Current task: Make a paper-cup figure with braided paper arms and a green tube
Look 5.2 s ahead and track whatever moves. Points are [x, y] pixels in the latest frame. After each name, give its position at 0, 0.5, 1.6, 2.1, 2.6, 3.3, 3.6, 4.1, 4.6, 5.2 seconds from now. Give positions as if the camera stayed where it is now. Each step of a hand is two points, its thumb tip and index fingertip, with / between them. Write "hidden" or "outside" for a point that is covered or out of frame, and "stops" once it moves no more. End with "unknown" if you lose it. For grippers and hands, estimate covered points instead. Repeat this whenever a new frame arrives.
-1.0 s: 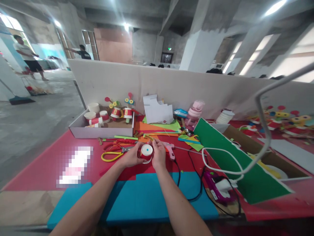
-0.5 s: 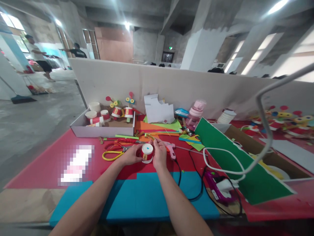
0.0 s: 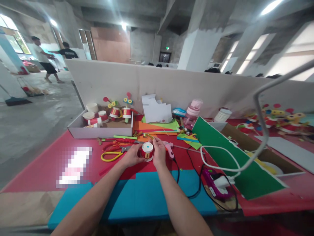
pink hot glue gun: [169, 147] [169, 147] [169, 147] [169, 147] [167, 146] [167, 144] [159, 147] [156, 145] stops
braided paper arm: [149, 136] [141, 143] [138, 144] [139, 142] stops
left hand: [146, 160]/[147, 145] [143, 147]/[143, 138] [141, 146]/[141, 142] [138, 145]/[139, 142] stops
right hand: [154, 139]/[154, 138] [147, 144]/[146, 139] [143, 147]/[140, 142] [162, 142]/[162, 138] [169, 149]/[171, 153] [167, 145]/[165, 146] [158, 149]/[157, 148] [155, 150]/[154, 150] stops

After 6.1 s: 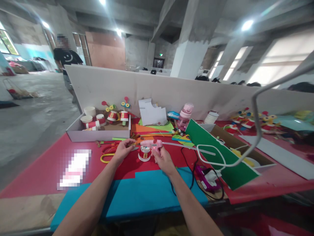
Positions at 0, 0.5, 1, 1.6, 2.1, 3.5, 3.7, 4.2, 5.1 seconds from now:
pink hot glue gun: [154, 144] [154, 145] [156, 145] [166, 143] [164, 147] stops
braided paper arm: [136, 142] [136, 142] [136, 143] [133, 143] [132, 143] [136, 149] stops
left hand: [137, 145]/[136, 143] [137, 145]/[136, 143] [137, 145]/[137, 142] [134, 144]/[135, 140] [136, 146]/[136, 142] [138, 151]/[142, 148] stops
right hand: [153, 149]/[153, 148] [153, 149]/[153, 148] [154, 149]/[153, 151] [164, 145]/[165, 151] [148, 148]/[152, 143] [140, 155]/[145, 147] stops

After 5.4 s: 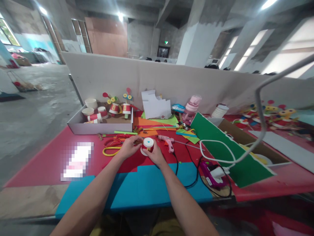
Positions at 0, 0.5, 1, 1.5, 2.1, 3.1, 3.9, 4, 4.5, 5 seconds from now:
red and white paper cup: [148, 146] [148, 145] [145, 146] [145, 146] [145, 146] [142, 147] [139, 145] stops
braided paper arm: [138, 142] [137, 141] [134, 144] [134, 144] [134, 144] [129, 147] hidden hidden hidden hidden
braided paper arm: [139, 130] [139, 130] [139, 130] [138, 129] [150, 127] [152, 135] [153, 137] [153, 138] [146, 139] [141, 137]
left hand: [141, 144]/[143, 141] [141, 143]/[142, 135] [129, 131]/[129, 129] [128, 131]/[129, 130] [131, 132]/[132, 131] [129, 132]/[131, 130] [139, 147]/[141, 138] [140, 148]/[142, 138] [146, 143]/[147, 136] [142, 139]/[141, 136]
right hand: [143, 149]/[147, 140] [144, 150]/[149, 139] [144, 149]/[148, 139] [142, 128]/[139, 128] [149, 127]/[149, 126] [151, 136]/[150, 137] [153, 139]/[151, 136] [153, 139]/[151, 136] [147, 142]/[149, 136] [164, 138]/[168, 138]

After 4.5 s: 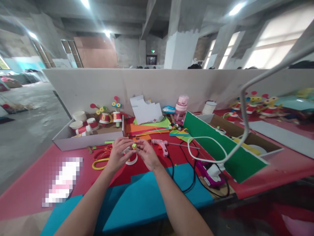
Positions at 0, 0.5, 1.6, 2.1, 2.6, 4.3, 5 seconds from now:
pink hot glue gun: [162, 145] [160, 143] [150, 138] [147, 141] [146, 142] [161, 143] [163, 144]
braided paper arm: [134, 146] [129, 144] [123, 143] [125, 142] [125, 142] [125, 144] [132, 139]
left hand: [135, 151]/[136, 143] [131, 147]/[130, 143] [125, 144]/[125, 142] [124, 145]/[125, 141] [124, 145]/[126, 142] [123, 145]/[125, 138] [127, 145]/[128, 136]
right hand: [135, 149]/[138, 143] [155, 142]/[159, 142] [148, 142]/[144, 146] [146, 146]/[147, 153] [144, 146]/[147, 153] [157, 141]/[161, 143] [137, 142]/[136, 139]

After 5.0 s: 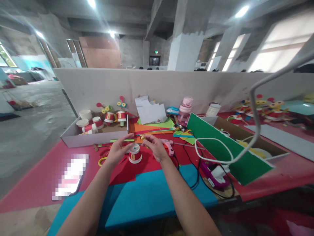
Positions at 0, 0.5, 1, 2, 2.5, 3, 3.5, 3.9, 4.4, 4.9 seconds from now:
braided paper arm: [139, 138] [149, 144] [150, 145] [147, 147] stops
left hand: [134, 144]/[134, 135] [137, 153]/[139, 143] [129, 142]/[128, 133] [137, 154]/[138, 143] [137, 154]/[138, 143] [137, 153]/[138, 143] [137, 153]/[139, 143] [137, 153]/[139, 143] [137, 151]/[136, 137] [128, 141]/[128, 137]
right hand: [143, 141]/[142, 138] [146, 145]/[145, 143] [146, 146]/[145, 144] [145, 148]/[143, 146] [144, 148]/[142, 146] [143, 148]/[141, 146] [143, 148]/[141, 146] [143, 147]/[141, 146] [147, 143]/[144, 138] [147, 145]/[145, 140]

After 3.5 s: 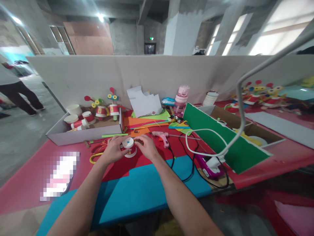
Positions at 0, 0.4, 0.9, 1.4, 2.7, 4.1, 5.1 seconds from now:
left hand: [130, 148]/[131, 137] [130, 148]/[131, 137] [129, 146]/[127, 131] [118, 136]/[119, 131] [129, 148]/[129, 138] [129, 148]/[130, 137] [130, 148]/[131, 135]
right hand: [135, 142]/[133, 140] [135, 142]/[133, 140] [139, 137]/[136, 132] [139, 139]/[136, 134] [135, 143]/[133, 141] stops

